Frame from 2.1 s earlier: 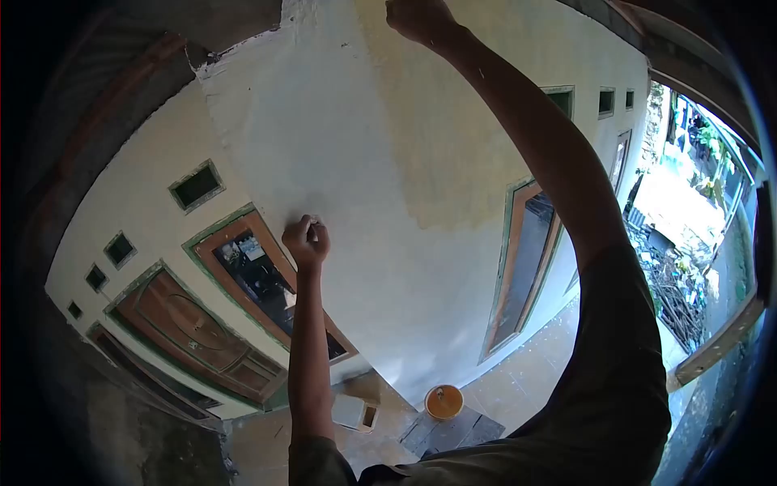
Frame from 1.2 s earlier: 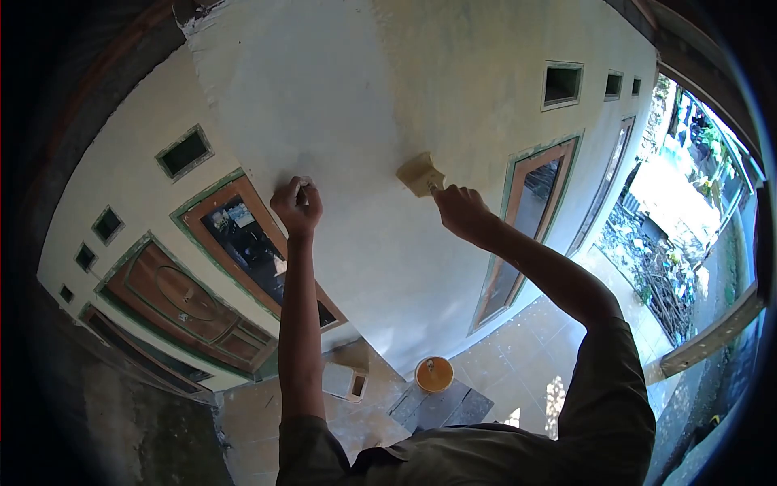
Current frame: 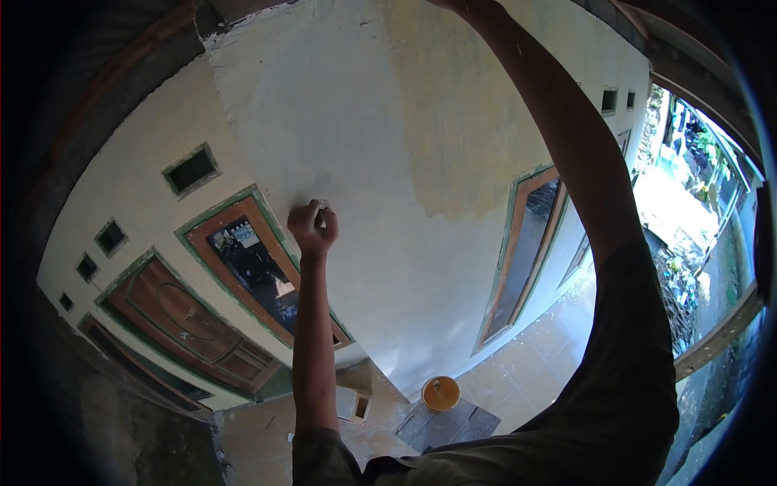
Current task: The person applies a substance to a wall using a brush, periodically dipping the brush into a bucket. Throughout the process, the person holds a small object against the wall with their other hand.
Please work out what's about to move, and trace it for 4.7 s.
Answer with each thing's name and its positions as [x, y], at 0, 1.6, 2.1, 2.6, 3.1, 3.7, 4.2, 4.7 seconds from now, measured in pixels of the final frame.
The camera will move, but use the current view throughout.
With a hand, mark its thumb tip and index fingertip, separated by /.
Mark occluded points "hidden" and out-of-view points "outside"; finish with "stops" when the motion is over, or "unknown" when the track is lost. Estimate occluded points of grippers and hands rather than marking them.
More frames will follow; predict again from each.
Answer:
wide paint brush: hidden hidden hidden [422, 113] [452, 258] [424, 146] [430, 143] [434, 141]

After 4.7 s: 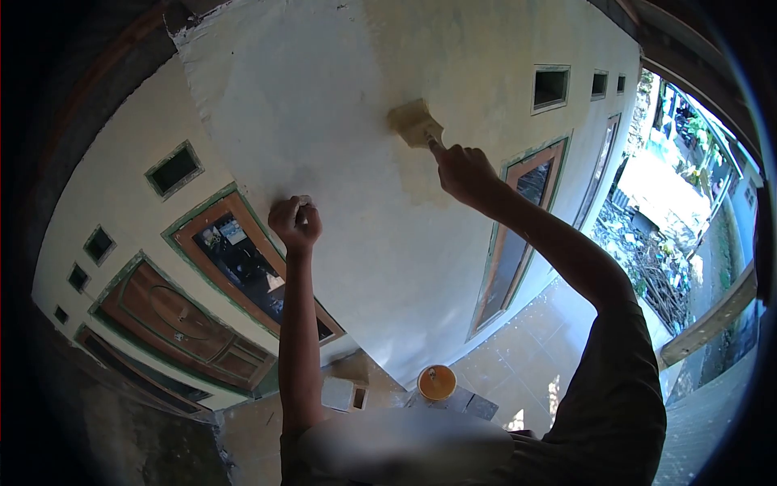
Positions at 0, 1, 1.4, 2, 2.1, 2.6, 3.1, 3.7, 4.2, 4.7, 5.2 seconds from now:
wide paint brush: [419, 126] outside [455, 180] [458, 341] [454, 362] [449, 378] [443, 379] [441, 379] [442, 378] [445, 378] [448, 389]
right hand: [445, 162]/[437, 140] outside unknown

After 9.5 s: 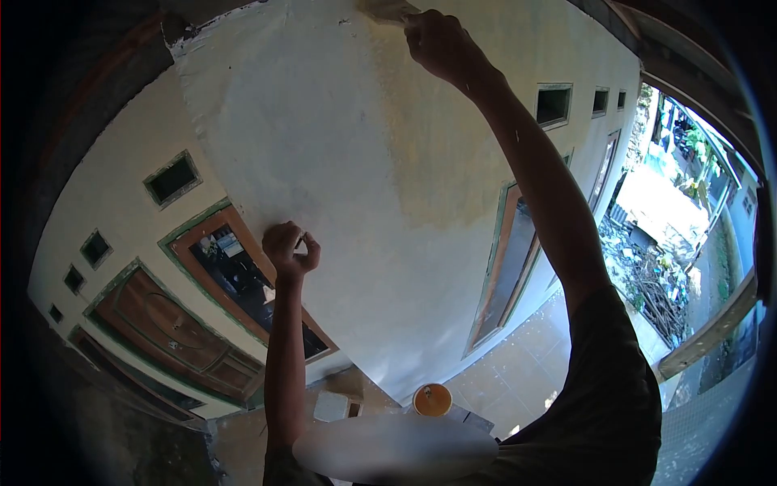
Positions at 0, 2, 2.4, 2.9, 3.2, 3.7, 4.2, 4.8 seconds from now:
wide paint brush: [388, 9] hidden [409, 125] [411, 168] [384, 17] [384, 32] [384, 48] [415, 200]
right hand: [414, 31]/[416, 23] outside [438, 162]/[430, 144] [438, 158]/[437, 155] [414, 19]/[428, 14] outside [415, 86]/[406, 68] [447, 202]/[438, 194]

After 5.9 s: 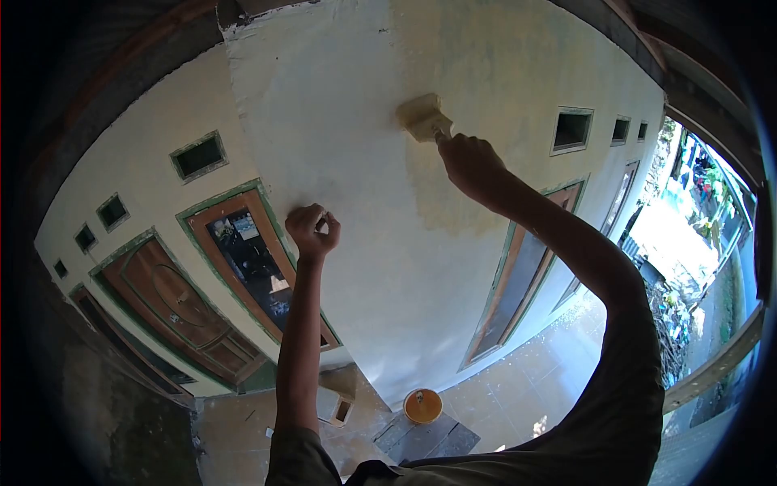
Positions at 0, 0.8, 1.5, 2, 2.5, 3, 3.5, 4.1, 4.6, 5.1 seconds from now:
wide paint brush: [426, 120] [453, 48] outside [434, 145] [442, 115] hidden hidden [416, 25] [434, 195] [428, 46]
right hand: [452, 155]/[445, 141] [481, 76]/[483, 69] [429, 5]/[435, 4] [458, 173]/[450, 158] [473, 112]/[468, 109] unknown

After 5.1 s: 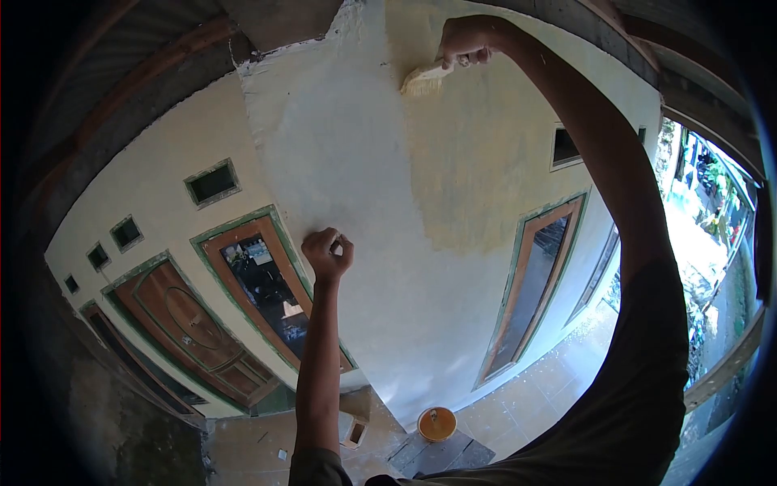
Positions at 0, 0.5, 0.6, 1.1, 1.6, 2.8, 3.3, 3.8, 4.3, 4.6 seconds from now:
wide paint brush: [426, 77] [425, 62] [425, 59] [424, 44] [428, 95] hidden [439, 222] [435, 187] [433, 135] [431, 102]

